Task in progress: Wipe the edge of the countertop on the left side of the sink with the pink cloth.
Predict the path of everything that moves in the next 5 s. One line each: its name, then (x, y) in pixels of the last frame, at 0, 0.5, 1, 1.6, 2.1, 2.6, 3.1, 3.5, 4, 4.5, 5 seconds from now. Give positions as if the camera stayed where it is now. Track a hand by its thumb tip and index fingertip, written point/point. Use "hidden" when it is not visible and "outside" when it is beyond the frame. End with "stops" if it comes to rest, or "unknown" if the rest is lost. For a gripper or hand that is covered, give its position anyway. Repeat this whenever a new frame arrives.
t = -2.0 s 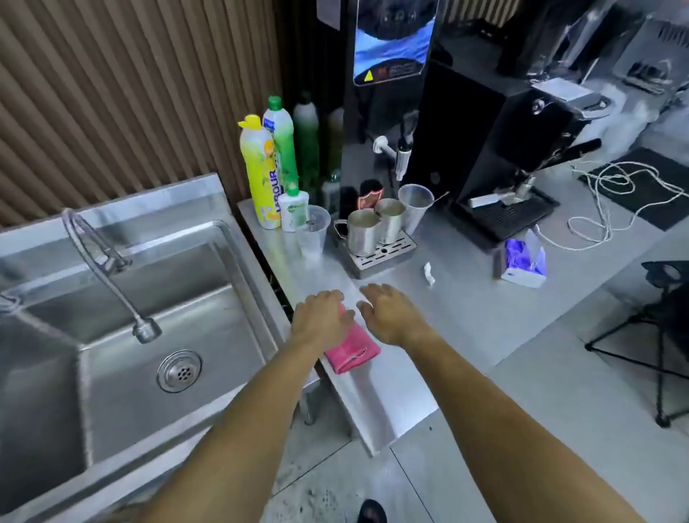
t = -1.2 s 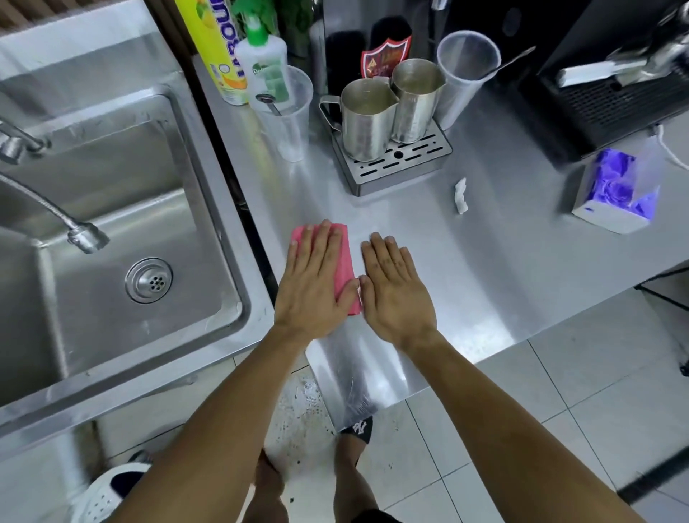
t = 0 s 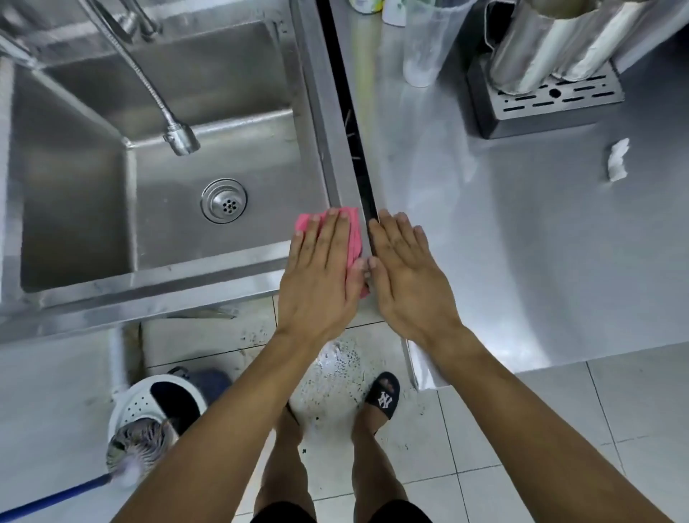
pink cloth: (331, 248) (284, 253) (258, 261) (226, 273) (159, 285) (144, 292) (130, 302) (131, 306) (61, 315) (27, 321) outside
left hand: (355, 259)/(337, 218) (309, 255)/(290, 221) (289, 264)/(270, 227) (244, 279)/(229, 246) (183, 280)/(167, 251) (178, 287)/(145, 265) (147, 289)/(117, 271) (147, 299)/(121, 276) (69, 303)/(51, 279) (41, 309)/(26, 283) outside
right hand: (378, 257)/(380, 221) (366, 260)/(376, 220) (367, 260)/(375, 221) (270, 270)/(270, 237) (248, 274)/(253, 241) (213, 286)/(203, 255) (190, 294)/(171, 269) (190, 296)/(175, 271) (147, 301)/(134, 277) (107, 308)/(101, 282) (76, 320)/(73, 289)

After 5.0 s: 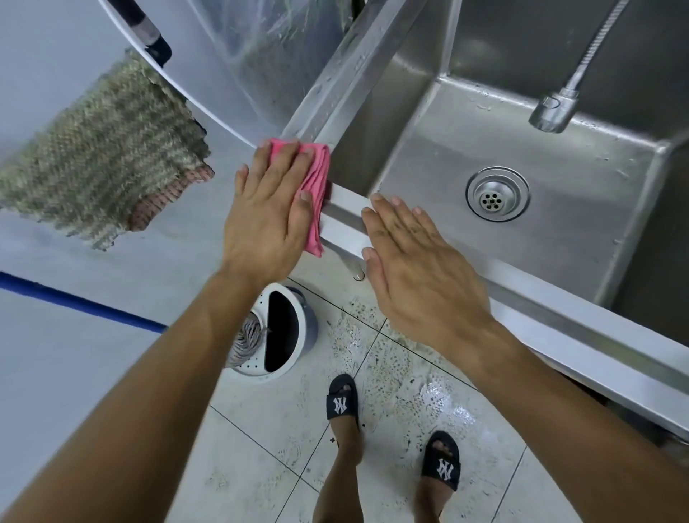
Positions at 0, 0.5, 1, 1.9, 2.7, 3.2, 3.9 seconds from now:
pink cloth: (294, 190) (292, 180) (299, 166) (315, 131) (347, 87) (352, 78) (354, 82)
left hand: (301, 187)/(303, 147) (296, 176)/(310, 138) (310, 153)/(321, 116) (327, 135)/(339, 90) (359, 79)/(371, 42) (364, 70)/(376, 36) (363, 74)/(377, 37)
right hand: (372, 249)/(376, 208) (371, 251)/(377, 209) (355, 240)/(358, 200) (336, 227)/(339, 194) (312, 220)/(313, 186) (299, 200)/(300, 158) (293, 196)/(301, 157)

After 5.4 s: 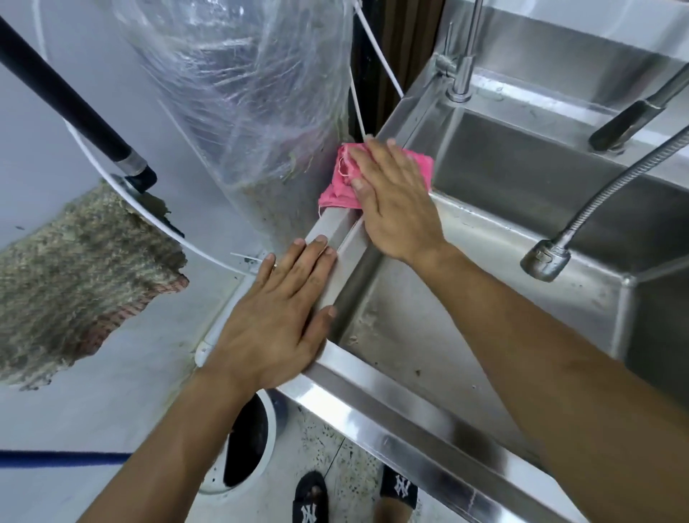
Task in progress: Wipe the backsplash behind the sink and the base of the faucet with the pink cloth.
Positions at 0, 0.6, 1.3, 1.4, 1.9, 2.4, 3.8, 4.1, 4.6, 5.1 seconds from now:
pink cloth: (375, 178) (391, 127) (396, 121) (390, 135) (399, 125) (413, 99) (422, 72) (427, 92) (423, 101) (422, 95)
left hand: (331, 304)/(331, 249) (338, 280)/(337, 233) (371, 223)/(368, 191) (381, 212)/(376, 174) (383, 206)/(381, 166) (385, 199)/(383, 167) (398, 182)/(403, 142) (397, 186)/(402, 146) (398, 186)/(403, 150) (410, 160)/(415, 128)
right hand: (358, 177)/(354, 144) (394, 130)/(385, 102) (392, 142)/(396, 105) (388, 157)/(388, 118) (402, 150)/(394, 114) (414, 128)/(414, 89) (408, 83)/(418, 53) (423, 114)/(428, 84) (421, 117)/(426, 82) (423, 101)/(425, 75)

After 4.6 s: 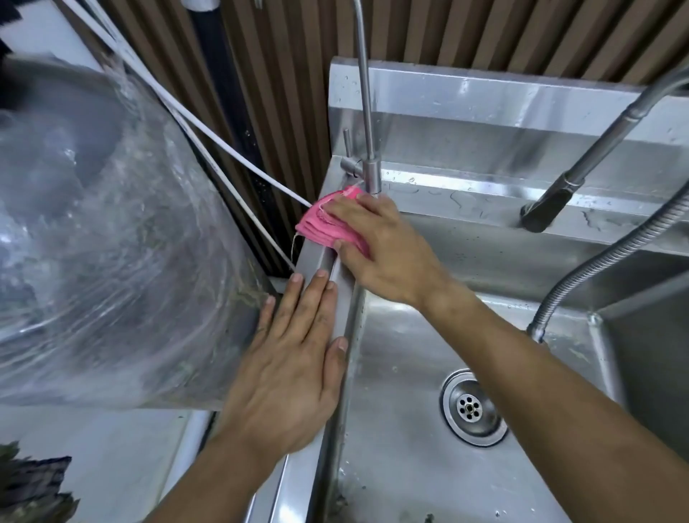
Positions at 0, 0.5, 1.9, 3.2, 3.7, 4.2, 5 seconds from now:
pink cloth: (336, 220) (332, 212) (341, 83) (359, 101) (377, 126) (351, 119) (432, 108)
left hand: (337, 338)/(329, 284) (341, 311)/(335, 256) (364, 245)/(354, 201) (361, 237)/(355, 193) stops
right hand: (339, 239)/(333, 197) (336, 219)/(330, 189) (354, 106)/(333, 57) (380, 139)/(345, 107) (409, 163)/(367, 145) (374, 145)/(329, 125) (429, 110)/(436, 66)

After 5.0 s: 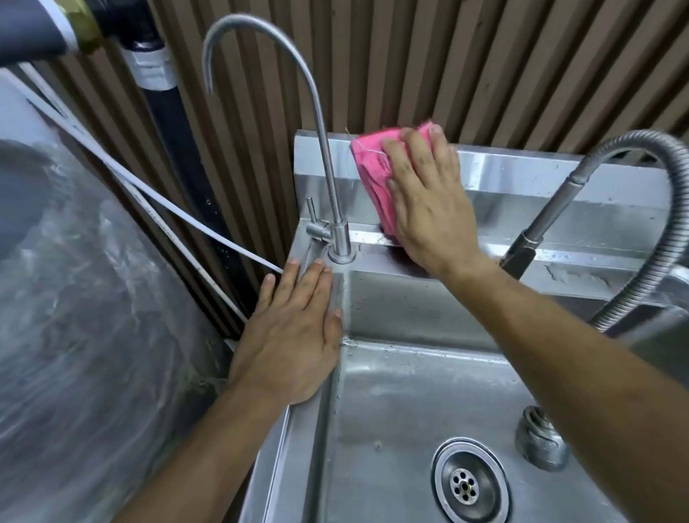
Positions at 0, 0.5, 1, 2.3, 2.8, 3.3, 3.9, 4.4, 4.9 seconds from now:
pink cloth: (394, 175) (472, 173) (521, 160) (403, 248) (404, 259) (396, 259) (450, 256) (403, 252) (388, 229)
right hand: (391, 177)/(394, 138) (454, 175)/(489, 137) (498, 164)/(536, 144) (384, 254)/(385, 226) (372, 251)/(390, 221) (363, 260)/(381, 221) (430, 263)/(456, 237) (380, 281)/(397, 235) (394, 228)/(377, 204)

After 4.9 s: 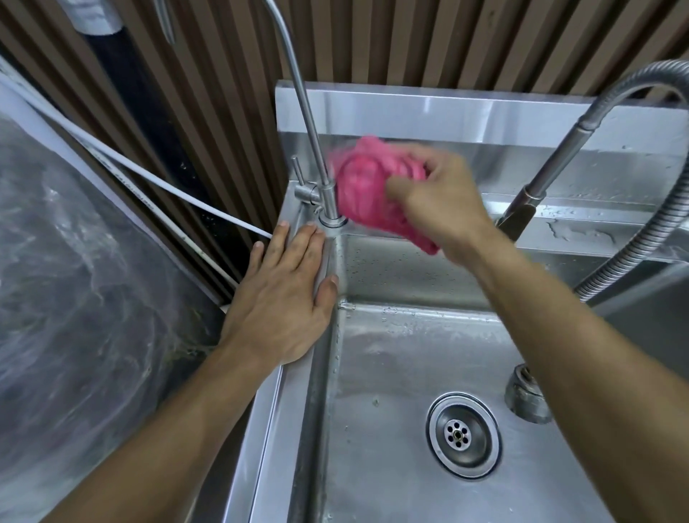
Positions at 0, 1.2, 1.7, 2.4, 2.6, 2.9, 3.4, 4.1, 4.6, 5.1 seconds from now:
pink cloth: (379, 190) (369, 175) (350, 167) (367, 182) (352, 180) (389, 186) (443, 207) (442, 215) (445, 214) (448, 211)
left hand: (332, 271)/(320, 224) (328, 272)/(317, 225) (331, 273)/(318, 224) (330, 272)/(319, 225) (331, 273)/(317, 225) (330, 275)/(320, 228) (329, 273)/(319, 228) (335, 272)/(322, 226) (406, 210)/(399, 166) (400, 223)/(397, 183)
right hand: (385, 188)/(367, 162) (374, 228)/(348, 177) (352, 233)/(331, 152) (367, 249)/(339, 180) (350, 240)/(318, 174) (357, 231)/(361, 175) (397, 218)/(445, 190) (409, 216)/(438, 191) (418, 220)/(447, 190) (418, 214)/(438, 183)

